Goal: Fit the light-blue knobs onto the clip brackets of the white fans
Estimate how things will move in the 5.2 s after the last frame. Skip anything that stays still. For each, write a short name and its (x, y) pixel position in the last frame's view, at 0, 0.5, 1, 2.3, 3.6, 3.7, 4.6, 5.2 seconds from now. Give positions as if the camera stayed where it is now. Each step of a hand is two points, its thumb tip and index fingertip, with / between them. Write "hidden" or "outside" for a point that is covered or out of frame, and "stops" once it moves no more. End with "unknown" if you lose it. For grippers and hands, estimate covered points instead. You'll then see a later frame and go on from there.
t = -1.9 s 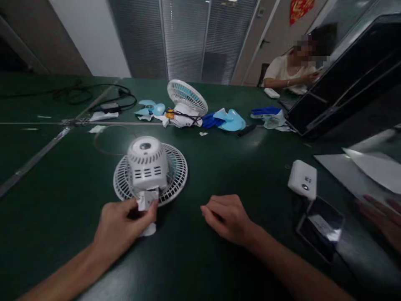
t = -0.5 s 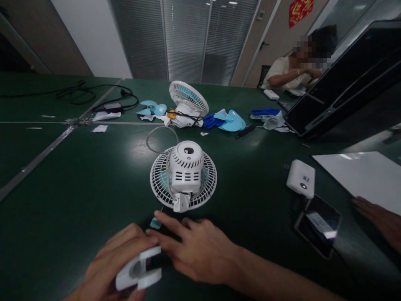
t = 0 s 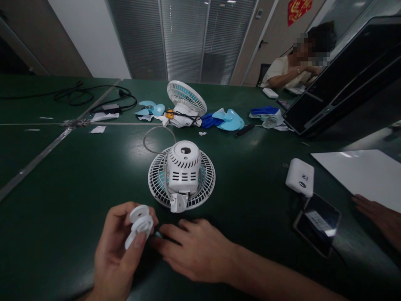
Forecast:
white clip bracket: (140, 226) (170, 233) (167, 231) (179, 218) (180, 216) stops
light-blue screw knob: (158, 235) (212, 201) (207, 204) (201, 204) (187, 205) stops
left hand: (142, 228)/(138, 215) (176, 234)/(168, 227) (173, 227)/(168, 217) (182, 215)/(173, 212) (180, 230)/(176, 210) stops
right hand: (167, 259)/(153, 241) (212, 210)/(217, 203) (205, 211)/(213, 206) (199, 213)/(204, 205) (193, 210)/(189, 204) (192, 208)/(189, 204) (194, 210)/(191, 199) (192, 209)/(188, 199)

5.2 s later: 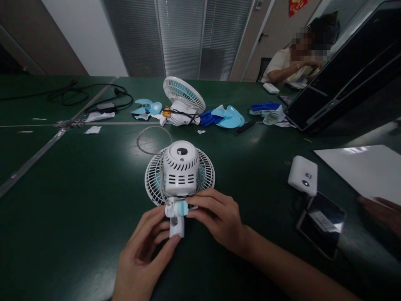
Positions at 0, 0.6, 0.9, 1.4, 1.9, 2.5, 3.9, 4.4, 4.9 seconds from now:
right hand: (190, 213)/(186, 203) (194, 215)/(187, 205) (187, 209)/(191, 214) (189, 214)/(188, 210) (194, 215)/(189, 205) (194, 215)/(189, 206) (192, 215)/(189, 207) (197, 211)/(190, 205) (196, 223)/(189, 216)

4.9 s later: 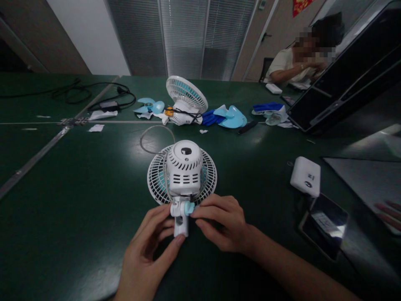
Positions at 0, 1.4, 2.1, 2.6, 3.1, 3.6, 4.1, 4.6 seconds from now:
right hand: (199, 222)/(192, 216) (201, 213)/(192, 207) (201, 217)/(190, 210) (202, 217)/(192, 215) (201, 212)/(193, 211) (201, 210)/(192, 206) stops

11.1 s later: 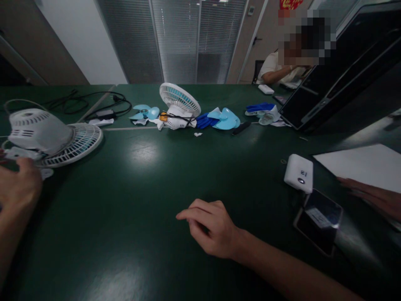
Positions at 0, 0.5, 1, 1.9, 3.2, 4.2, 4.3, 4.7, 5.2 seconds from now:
white fan head: hidden hidden (57, 139) (186, 174) (192, 178) stops
white clip bracket: (46, 174) (46, 174) (66, 173) hidden (157, 275) (130, 265) (143, 235) (167, 233) (172, 236)
light-blue screw knob: hidden hidden hidden hidden hidden (197, 240) (207, 222) (211, 205) (207, 207)
right hand: (192, 221)/(178, 217) (191, 222)/(177, 219) (190, 223)/(176, 222) (191, 217)/(180, 216) (174, 290)/(165, 253) (191, 251)/(189, 236) (203, 229)/(202, 218) (208, 209)/(208, 202) (204, 212)/(204, 205)

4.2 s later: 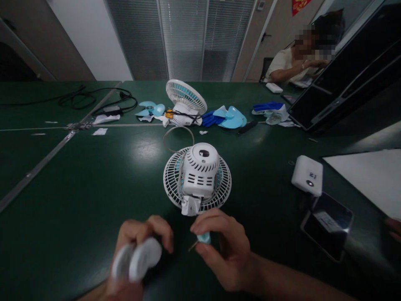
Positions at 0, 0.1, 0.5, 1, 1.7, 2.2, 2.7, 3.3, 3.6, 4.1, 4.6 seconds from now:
white clip bracket: (138, 259) (151, 230) (173, 229) (178, 233) (180, 214) (180, 215) stops
light-blue screw knob: (204, 238) (213, 221) (217, 204) (214, 206) (202, 212) (198, 204) (190, 207) stops
left hand: (122, 288)/(150, 254) (156, 232)/(154, 221) (178, 230)/(171, 207) (180, 219)/(186, 222) (181, 221)/(176, 204) (180, 231)/(175, 207) (184, 229)/(178, 205) (185, 231)/(181, 206) stops
right hand: (197, 249)/(196, 234) (209, 227)/(208, 216) (214, 208)/(214, 201) (210, 210)/(210, 204) (201, 222)/(201, 216) (203, 214)/(200, 218) (197, 223)/(189, 220) (198, 216)/(192, 213) (198, 213)/(193, 209) (199, 215)/(195, 210) (202, 219)/(193, 208)

